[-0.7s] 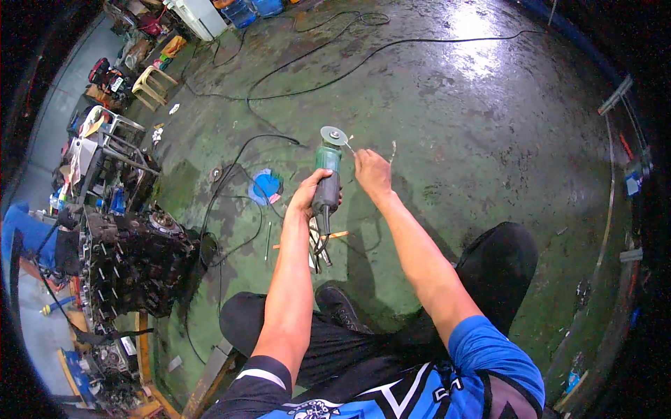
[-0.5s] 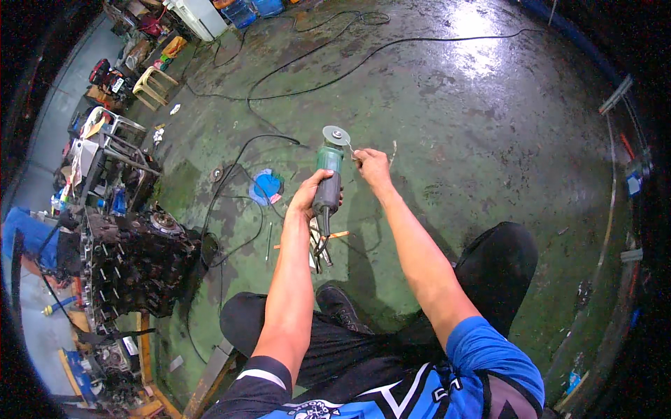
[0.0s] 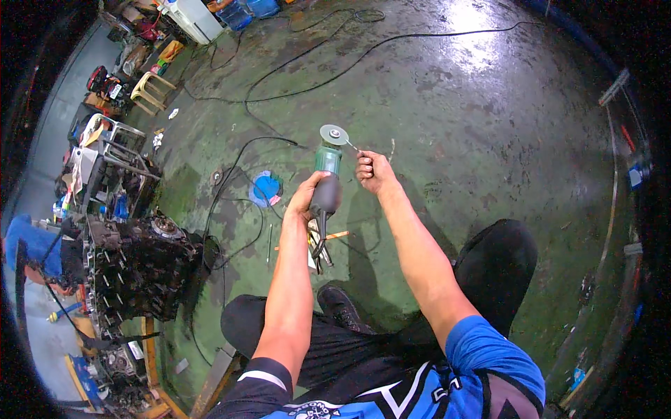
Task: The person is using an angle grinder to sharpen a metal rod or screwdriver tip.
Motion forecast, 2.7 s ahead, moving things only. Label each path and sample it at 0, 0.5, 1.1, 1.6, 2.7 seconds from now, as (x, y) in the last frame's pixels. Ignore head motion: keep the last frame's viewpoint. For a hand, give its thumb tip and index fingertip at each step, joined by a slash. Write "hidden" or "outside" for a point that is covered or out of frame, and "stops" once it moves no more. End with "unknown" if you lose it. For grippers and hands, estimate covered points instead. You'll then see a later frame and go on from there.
thin bent metal rod: (356, 150) (353, 150) (359, 145) (340, 128) (369, 115)
right hand: (361, 149)/(360, 151) (360, 151)/(363, 153) (364, 152)/(366, 146) (348, 133)/(341, 138) (366, 123)/(360, 133)

